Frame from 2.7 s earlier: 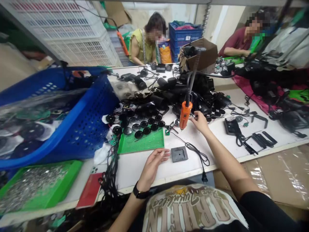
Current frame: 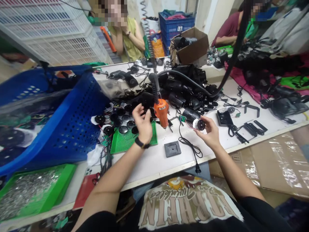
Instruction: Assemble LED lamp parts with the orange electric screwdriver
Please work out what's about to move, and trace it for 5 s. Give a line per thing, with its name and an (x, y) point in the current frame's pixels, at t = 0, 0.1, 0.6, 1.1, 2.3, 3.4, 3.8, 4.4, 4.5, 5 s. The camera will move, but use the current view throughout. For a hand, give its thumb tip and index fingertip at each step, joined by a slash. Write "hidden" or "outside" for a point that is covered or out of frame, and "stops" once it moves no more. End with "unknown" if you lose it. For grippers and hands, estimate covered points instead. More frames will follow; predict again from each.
white LED motor module with wired board and power cord: (197, 124) (199, 128) (183, 141) (180, 145) (174, 144) (172, 142) (174, 138) (180, 132) (173, 139) (164, 152)
round black lens disc: (201, 125) (204, 128) (188, 138) (181, 139) (178, 143) (179, 142) (182, 138) (185, 132) (178, 139) (166, 151)
left hand: (153, 109)/(146, 105) (147, 127)/(128, 119) (186, 146)/(182, 132) (182, 149)/(176, 139) (179, 151)/(168, 139) (180, 152)/(163, 134) (178, 156)/(162, 132) (180, 167)/(183, 152) (166, 151)/(169, 138) (156, 152)/(169, 140)
right hand: (195, 129)/(200, 118) (197, 135)/(200, 121) (187, 151)/(185, 133) (185, 143)/(184, 142) (181, 154)/(179, 133) (179, 151)/(178, 135) (178, 147)/(180, 131) (182, 141)/(185, 126) (177, 147)/(175, 131) (167, 162)/(164, 142)

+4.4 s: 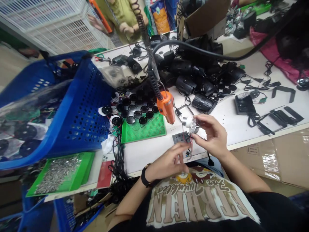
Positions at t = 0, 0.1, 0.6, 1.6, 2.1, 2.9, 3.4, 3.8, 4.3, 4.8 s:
white LED motor module with wired board and power cord: (190, 124) (182, 132) (172, 145) (177, 150) (177, 153) (178, 153) (178, 150) (178, 150) (172, 146) (177, 149)
round black lens disc: (196, 124) (188, 131) (174, 144) (180, 150) (180, 153) (181, 152) (183, 146) (184, 145) (175, 144) (180, 149)
left hand: (190, 162)/(193, 145) (174, 145)/(178, 129) (163, 146)/(177, 131) (167, 159)/(182, 138) (172, 161)/(180, 136) (174, 161)/(180, 134) (188, 159)/(179, 135) (185, 156)/(179, 139) (171, 155)/(175, 134) (175, 155)/(179, 136)
right hand: (192, 134)/(197, 117) (187, 141)/(184, 123) (176, 156)/(172, 135) (188, 156)/(182, 152) (199, 171)/(193, 154) (188, 156)/(184, 145) (189, 150)/(184, 138) (188, 147)/(185, 143) (184, 150)/(181, 139) (178, 147)/(181, 141)

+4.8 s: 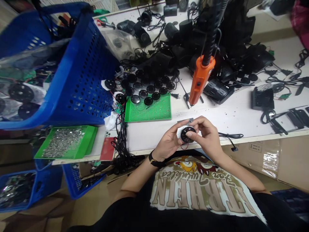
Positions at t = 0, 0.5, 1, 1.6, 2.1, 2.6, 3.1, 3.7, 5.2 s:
orange electric screwdriver: (201, 79) (201, 79) (201, 79) (201, 79) (201, 79) (201, 79) (201, 79) (212, 95) (232, 114)
white LED motor module with wired board and power cord: (185, 134) (183, 131) (183, 131) (183, 133) (183, 139) (187, 136) (185, 127) stops
round black lens disc: (188, 134) (185, 131) (185, 130) (186, 133) (186, 139) (189, 135) (187, 125) stops
left hand: (183, 139)/(187, 121) (180, 135)/(186, 121) (180, 134)/(187, 122) (181, 137)/(187, 121) (181, 144)/(187, 125) (185, 146)/(182, 132) (190, 131)/(185, 119) (191, 129)/(188, 120) (192, 128)/(189, 120)
right hand: (186, 132)/(190, 127) (191, 120)/(190, 130) (193, 121)/(186, 124) (194, 124)/(187, 125) (195, 129)/(188, 129) (190, 141)/(188, 128) (193, 125)/(194, 102) (207, 107)/(200, 83) (198, 121)/(199, 112)

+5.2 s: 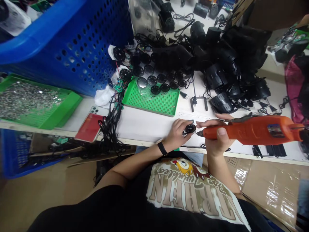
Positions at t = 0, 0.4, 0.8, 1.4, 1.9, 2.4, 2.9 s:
orange electric screwdriver: (251, 131) (236, 111) (238, 115) (247, 137) (247, 136) (251, 135) (249, 119)
right hand: (218, 127)/(218, 119) (248, 132)/(215, 111) (244, 132)/(216, 111) (215, 130)/(219, 122) (213, 125)/(216, 124) (217, 124)/(219, 119) (210, 116)/(221, 112)

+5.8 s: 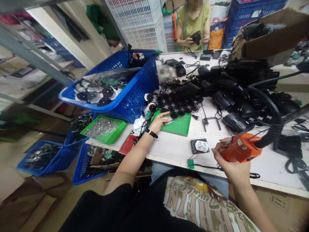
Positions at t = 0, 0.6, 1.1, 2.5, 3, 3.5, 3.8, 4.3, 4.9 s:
orange electric screwdriver: (240, 149) (242, 148) (242, 150) (237, 149) (233, 141) (228, 137) (231, 137) (236, 133) (215, 126)
round black lens disc: hidden hidden hidden (167, 102) (202, 128) (205, 132) (209, 133) (192, 127) (196, 142)
left hand: (173, 119)/(170, 113) (177, 119)/(173, 112) (177, 115)/(173, 113) (168, 96)/(168, 99) (204, 124)/(203, 122) (203, 129)/(210, 127) (205, 136)/(216, 126) (192, 132)/(196, 121) (202, 152)/(202, 140)
right hand: (212, 150)/(223, 141) (214, 149)/(224, 142) (216, 149)/(223, 143) (212, 151)/(220, 143) (207, 146)/(211, 134) (206, 146)/(208, 136) (207, 147)/(210, 138) (210, 140)/(213, 132) (198, 136)/(200, 131)

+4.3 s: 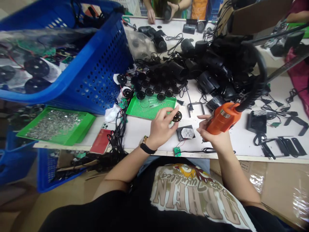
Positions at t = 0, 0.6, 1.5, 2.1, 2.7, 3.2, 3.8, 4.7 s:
orange electric screwdriver: (223, 119) (202, 113) (221, 127) (243, 126) (247, 129) (249, 130) (250, 132) (238, 133)
white LED motor module with wired board and power cord: (187, 133) (183, 134) (182, 137) (187, 133) (188, 133) stops
round black lens disc: (177, 116) (182, 132) (181, 136) (183, 142) (184, 140) (183, 140) (189, 134) (190, 133)
left hand: (177, 122)/(181, 108) (189, 142)/(188, 128) (188, 143)/(185, 137) (187, 149)/(190, 136) (186, 145)/(191, 134) (187, 145)/(191, 135) (191, 139)/(193, 128) (190, 137)/(193, 129)
right hand: (196, 129)/(200, 120) (184, 125)/(186, 120) (189, 126)/(194, 121) (216, 117)/(219, 115) (217, 120)/(220, 118) (216, 122)/(221, 119) (216, 123)/(222, 120) (202, 124)/(210, 121)

